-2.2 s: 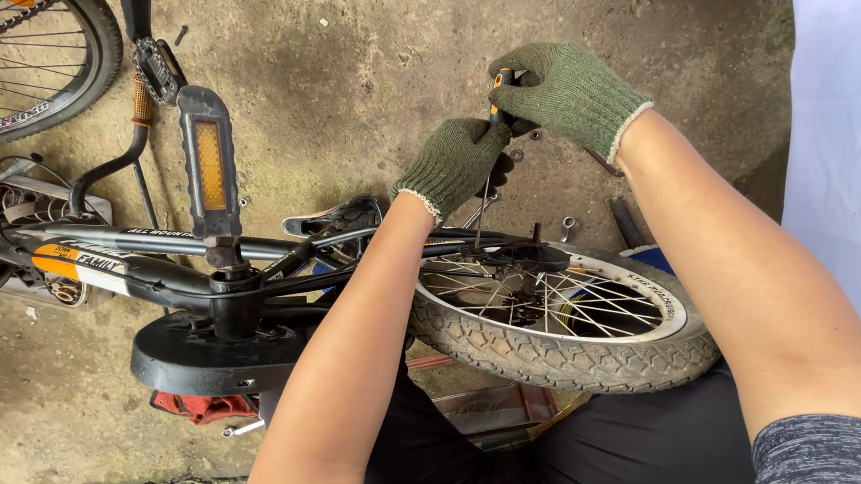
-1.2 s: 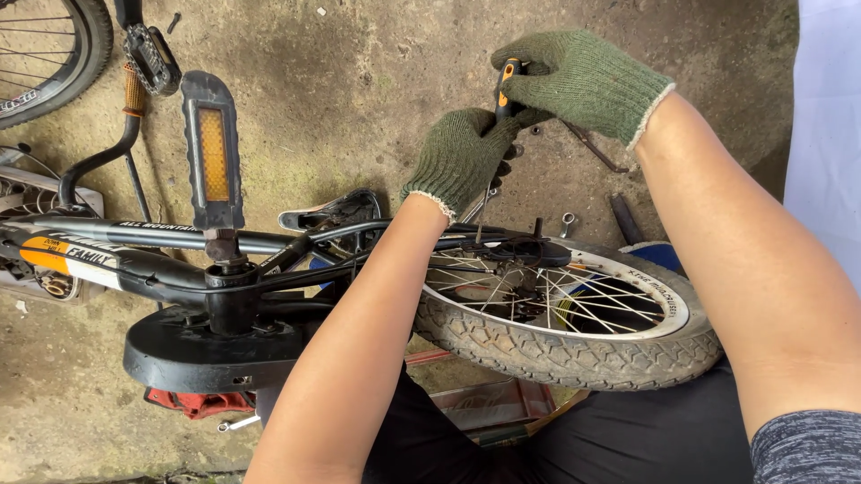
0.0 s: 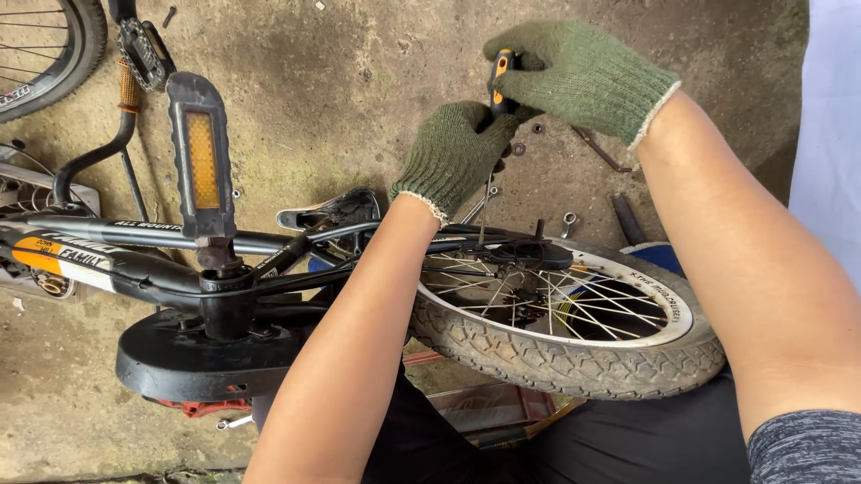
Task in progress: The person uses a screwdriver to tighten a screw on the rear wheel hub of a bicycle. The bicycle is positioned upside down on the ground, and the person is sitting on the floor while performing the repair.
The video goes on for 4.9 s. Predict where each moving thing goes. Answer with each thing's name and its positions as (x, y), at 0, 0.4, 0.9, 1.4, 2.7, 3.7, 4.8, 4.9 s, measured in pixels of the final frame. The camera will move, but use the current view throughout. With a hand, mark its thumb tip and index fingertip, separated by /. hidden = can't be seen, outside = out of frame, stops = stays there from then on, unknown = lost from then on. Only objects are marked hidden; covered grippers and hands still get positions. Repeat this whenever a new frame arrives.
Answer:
left hand: (526, 116)/(507, 154) (527, 115)/(504, 159) (521, 119)/(503, 154) (519, 122)/(511, 153) stops

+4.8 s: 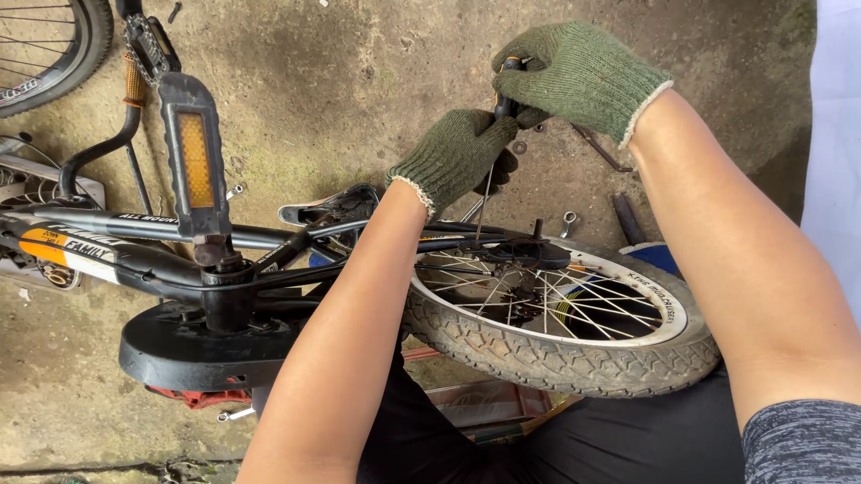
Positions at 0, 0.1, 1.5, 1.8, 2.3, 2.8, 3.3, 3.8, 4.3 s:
left hand: (514, 127)/(511, 155) (515, 126)/(511, 155) (513, 123)/(511, 146) (529, 110)/(524, 143) (535, 135)/(523, 156) (534, 119)/(521, 157) (530, 118)/(517, 160) (523, 125)/(518, 158) (516, 141)/(521, 153)
right hand: (509, 84)/(506, 59) (510, 84)/(510, 55) (507, 92)/(490, 49) (517, 87)/(502, 59) (521, 93)/(510, 63) (516, 89)/(501, 58) (506, 80)/(503, 57) (507, 83)/(502, 66) (504, 90)/(491, 59)

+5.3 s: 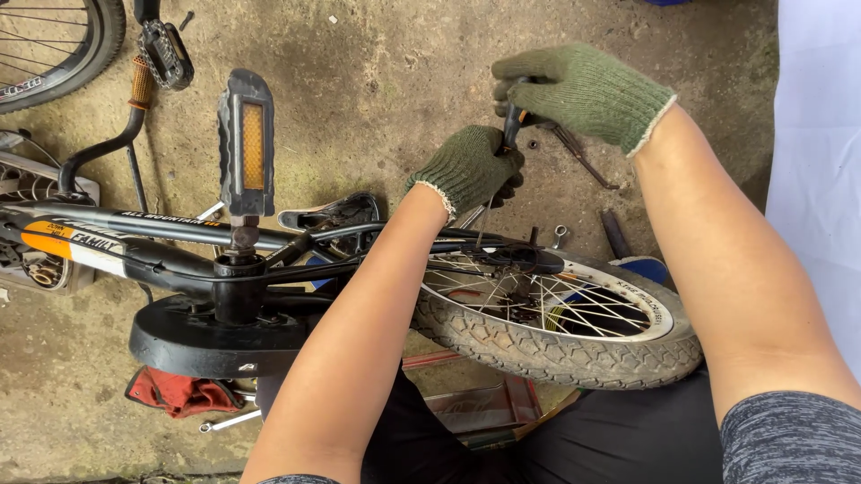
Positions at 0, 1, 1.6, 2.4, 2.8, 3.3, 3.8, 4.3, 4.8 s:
left hand: (519, 160)/(515, 175) (517, 165)/(512, 181) (519, 172)/(512, 191) (514, 171)/(505, 195) (516, 171)/(503, 196) (512, 172)/(501, 198) (512, 170)/(500, 197) (511, 178)/(506, 198) (511, 180)/(506, 200)

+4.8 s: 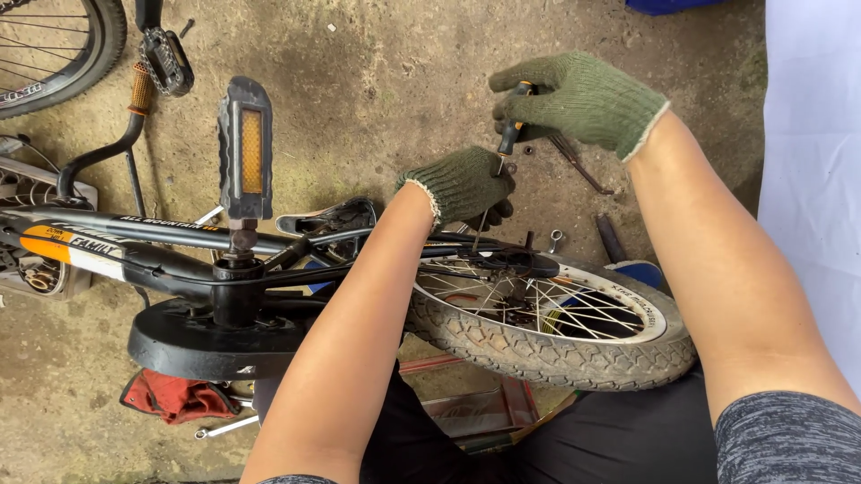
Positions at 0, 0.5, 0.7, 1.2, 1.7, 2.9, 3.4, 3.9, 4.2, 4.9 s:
left hand: (507, 187)/(501, 206) (503, 190)/(501, 210) (502, 191)/(495, 214) (502, 191)/(490, 209) (504, 192)/(498, 214) (504, 187)/(491, 208) (524, 152)/(495, 140) (517, 150)/(515, 165) (536, 141)/(507, 109) (536, 132)/(510, 127)
right hand: (505, 119)/(493, 86) (507, 117)/(494, 85) (500, 110)/(503, 94) (494, 116)/(492, 63) (501, 108)/(491, 65) (496, 110)/(489, 62) (500, 106)/(501, 70) (519, 111)/(506, 75) (518, 109)/(527, 80) (509, 107)/(507, 78)

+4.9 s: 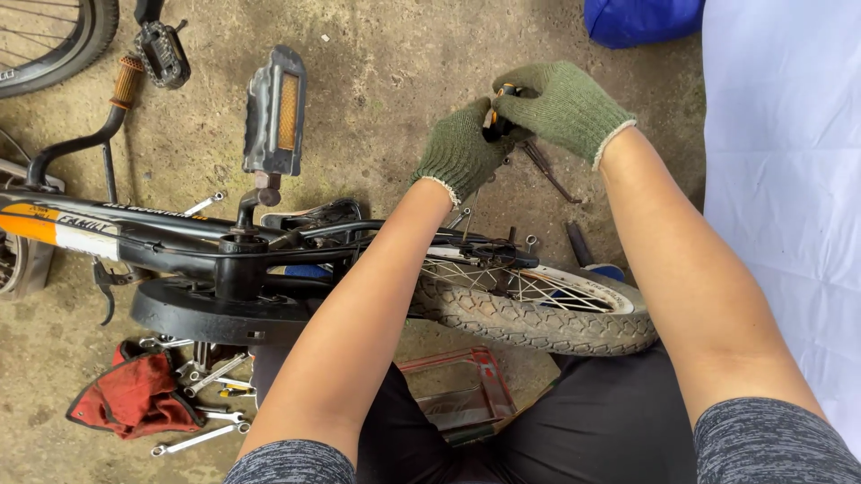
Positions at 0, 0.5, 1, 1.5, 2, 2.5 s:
left hand: (525, 131)/(501, 129) (496, 141)/(491, 119) (498, 140)/(493, 136) (496, 139)/(494, 130) (527, 135)/(493, 131) (503, 148)/(497, 117)
right hand: (503, 106)/(500, 83) (492, 109)/(495, 105) (497, 107)/(502, 93) (492, 103)/(495, 83) (495, 112)/(495, 101) (500, 106)/(490, 88)

